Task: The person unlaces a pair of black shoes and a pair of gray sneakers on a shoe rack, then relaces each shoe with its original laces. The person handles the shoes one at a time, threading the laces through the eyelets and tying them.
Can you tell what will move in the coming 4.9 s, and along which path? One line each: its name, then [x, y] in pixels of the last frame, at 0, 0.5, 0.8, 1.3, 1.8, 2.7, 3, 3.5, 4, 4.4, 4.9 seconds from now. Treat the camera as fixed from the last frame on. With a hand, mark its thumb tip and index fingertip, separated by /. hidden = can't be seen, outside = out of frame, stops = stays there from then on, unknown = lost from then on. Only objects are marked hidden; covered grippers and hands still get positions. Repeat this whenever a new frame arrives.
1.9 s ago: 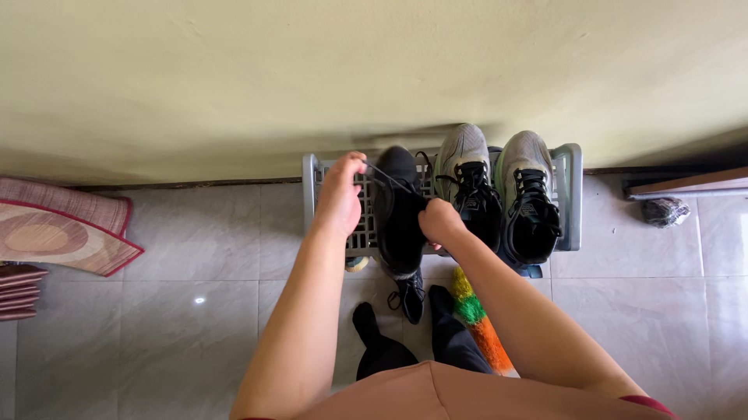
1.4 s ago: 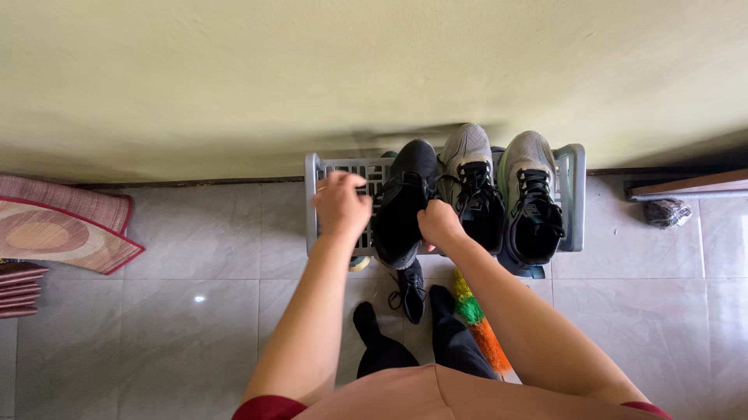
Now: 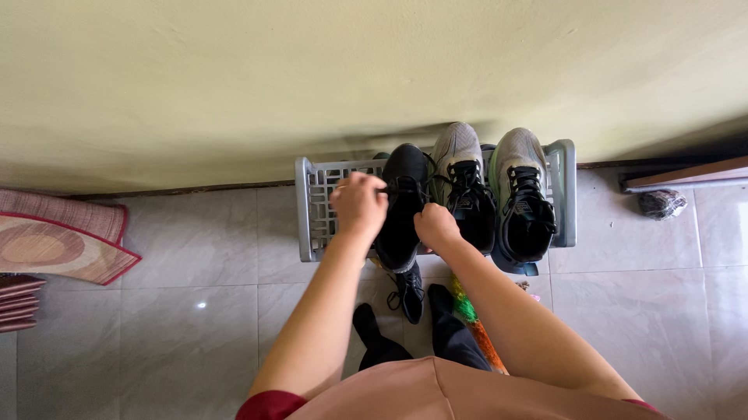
black shoe: [402, 207] [404, 210] [405, 212] [406, 213] [406, 215] [400, 211] [393, 213] [393, 219] [391, 223] [392, 232] [394, 222]
black shoelace: [403, 189] [411, 192] [412, 193] [413, 193] [413, 195] [405, 189] [397, 192] [388, 195] [389, 207] [380, 214] [403, 199]
left hand: [380, 196]/[378, 190] [400, 196]/[405, 200] [402, 199]/[406, 197] [407, 201]/[409, 197] [406, 202]/[405, 200] [355, 202]/[355, 210] [391, 216]/[373, 204] [375, 214]/[372, 207] [357, 215]/[356, 214] [365, 221]/[361, 217] [362, 220]/[358, 216]
right hand: [419, 214]/[425, 225] [419, 203]/[420, 206] [421, 200]/[423, 199] [424, 194]/[423, 193] [419, 196]/[420, 197] [423, 199]/[423, 198] [410, 198]/[408, 190] [394, 199]/[395, 194] [408, 196]/[407, 204] [388, 204]/[392, 216] [417, 188]/[429, 200]

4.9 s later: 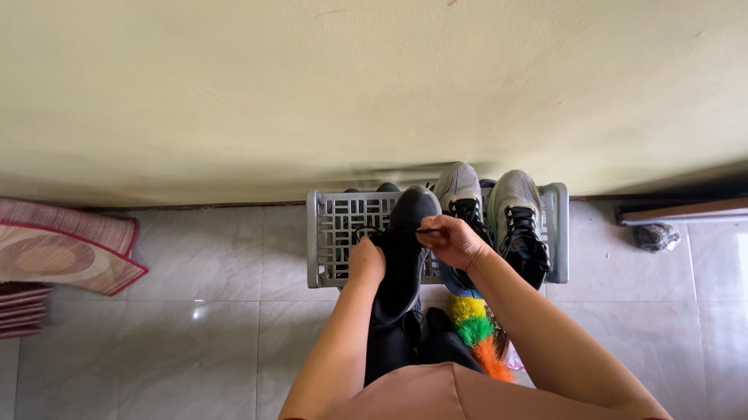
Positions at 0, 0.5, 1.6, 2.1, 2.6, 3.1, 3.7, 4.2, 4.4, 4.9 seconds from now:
black shoe: [403, 250] [403, 245] [410, 250] [404, 254] [395, 250] [406, 248] [400, 246] [392, 237] stops
black shoelace: [415, 231] [417, 214] [423, 234] [402, 232] [401, 240] [399, 226] [400, 229] [402, 219] [396, 224] [397, 216]
left hand: [373, 247]/[368, 242] [384, 256]/[379, 235] [419, 250]/[413, 252] [389, 224]/[392, 233] [392, 240]/[396, 250] [387, 225]/[387, 241] [393, 246]/[395, 251] [404, 227]/[402, 215] [400, 230]/[397, 223] [386, 219]/[386, 211]
right hand: [429, 221]/[439, 233] [420, 252]/[428, 231] [424, 250]/[432, 241] [429, 250]/[433, 260] [411, 243]/[423, 253] [424, 227]/[425, 217] [413, 229]/[409, 225] [402, 224]/[398, 219] [406, 227]/[393, 221] [389, 226]/[405, 213]

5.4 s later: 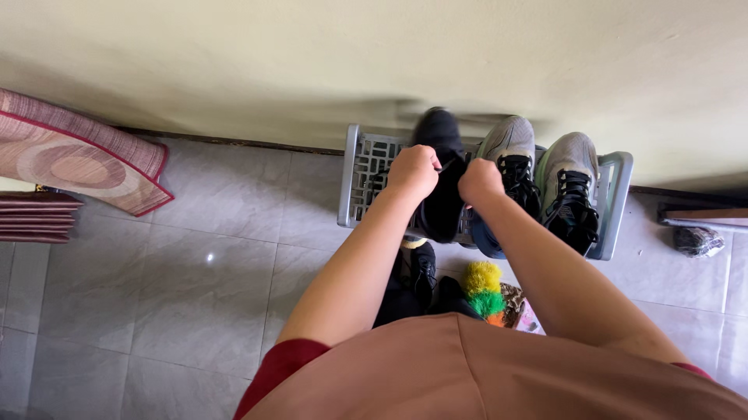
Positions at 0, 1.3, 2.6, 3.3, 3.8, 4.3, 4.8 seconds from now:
black shoe: [439, 175] [427, 155] [446, 109] [446, 87] [444, 97] [446, 111] [438, 109]
black shoelace: [444, 165] [408, 157] [508, 183] [418, 107] [437, 84] [431, 96] [420, 102]
left hand: [431, 170]/[437, 170] [443, 170]/[431, 157] [500, 154]/[504, 162] [410, 114]/[405, 100] [438, 108]/[427, 83] [432, 101]/[419, 120] [432, 116]/[399, 102]
right hand: [468, 177]/[471, 183] [451, 169]/[455, 167] [476, 126]/[486, 116] [490, 82]/[492, 91] [479, 88]/[482, 101] [479, 101]/[478, 111] [473, 101]/[475, 110]

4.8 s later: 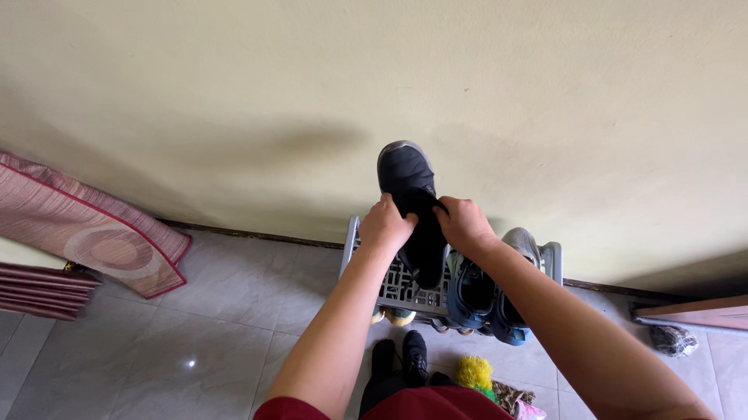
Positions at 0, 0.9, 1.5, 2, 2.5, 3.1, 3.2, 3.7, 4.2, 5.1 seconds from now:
black shoe: [415, 212] [422, 230] [427, 240] [432, 225] [420, 231] [428, 230] [426, 227] [424, 216] [425, 191] [378, 212]
black shoelace: [399, 207] [399, 220] [408, 226] [426, 217] [434, 220] [409, 244] [412, 263] [412, 263] [436, 222] [515, 166]
left hand: [412, 217]/[389, 207] [399, 229]/[394, 222] [410, 227]/[404, 222] [429, 225]/[422, 217] [449, 229]/[440, 228] [410, 236]/[403, 239] [416, 220]/[378, 194] [409, 191]/[394, 202] [419, 164]/[392, 170] [338, 166]/[321, 176]
right hand: [438, 208]/[440, 214] [446, 227]/[446, 235] [444, 233]/[447, 232] [450, 223]/[451, 231] [443, 235]/[444, 234] [448, 218]/[449, 212] [446, 216]/[448, 208] [451, 210]/[452, 199] [444, 195]/[439, 182] [569, 159]/[571, 168]

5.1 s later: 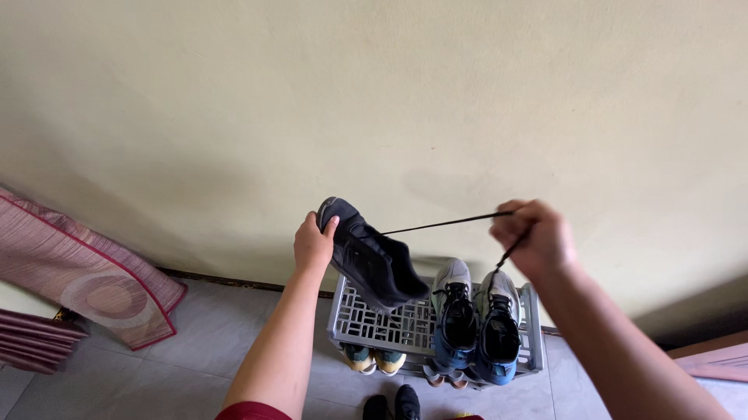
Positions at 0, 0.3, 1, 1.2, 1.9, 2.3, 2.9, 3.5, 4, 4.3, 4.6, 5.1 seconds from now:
black shoe: [369, 257] [351, 263] [405, 246] [409, 251] [415, 270] [413, 277] [387, 307] [389, 329] [372, 313] stops
black shoelace: [473, 218] [571, 194] [404, 237] [408, 242] [412, 267] [408, 275] [439, 262] [425, 190] [363, 168] [321, 171] [358, 229] [348, 244]
left hand: [335, 216]/[320, 225] [315, 226]/[305, 239] [388, 205]/[369, 211] [395, 208]/[375, 211] [409, 277]/[397, 257] [389, 264]/[386, 260] [376, 291]/[373, 282] [380, 317]/[376, 306] [437, 261]/[446, 267] [386, 213]/[391, 220] [402, 230]/[393, 230] [375, 248]/[372, 250]
right hand: [521, 213]/[523, 220] [682, 159]/[689, 194] [416, 240]/[410, 233] [413, 243]/[408, 239] [417, 263]/[413, 268] [411, 282]/[409, 281] [443, 248]/[435, 257] [472, 148]/[455, 157] [401, 91]/[384, 96] [427, 134]/[414, 142] [407, 234]/[399, 237] [376, 284]/[378, 287]

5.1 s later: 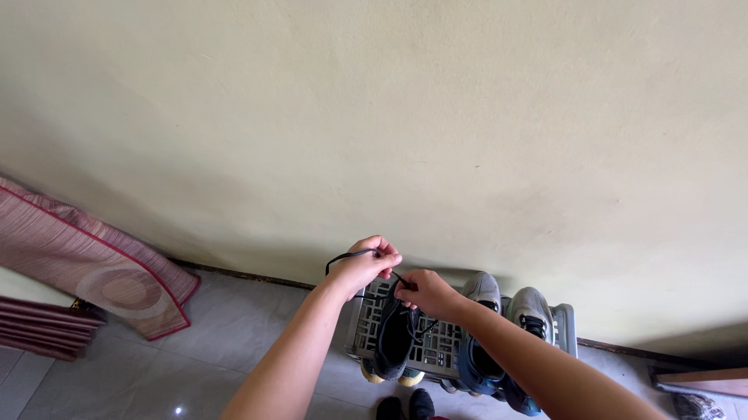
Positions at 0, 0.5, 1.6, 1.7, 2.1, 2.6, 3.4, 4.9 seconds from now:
black shoelace: [374, 257] [377, 295] [389, 310] [389, 311] [382, 303] stops
gray sneaker with blue heel: [482, 333] [482, 333] [482, 333] [482, 333] [483, 337] [486, 332] [534, 335] outside
left hand: [399, 258]/[395, 259] [384, 301]/[380, 304] [400, 332]/[394, 311] [402, 337]/[393, 321] [454, 355]/[453, 344] [471, 357]/[462, 346] [493, 338]/[500, 331] [490, 367]/[474, 344]
right hand: [397, 294]/[399, 297] [402, 300]/[400, 300] [404, 323]/[402, 318] [409, 322]/[405, 315] [484, 340]/[495, 337] [482, 341]/[484, 347] [523, 300]/[524, 303] [533, 356]/[525, 347]

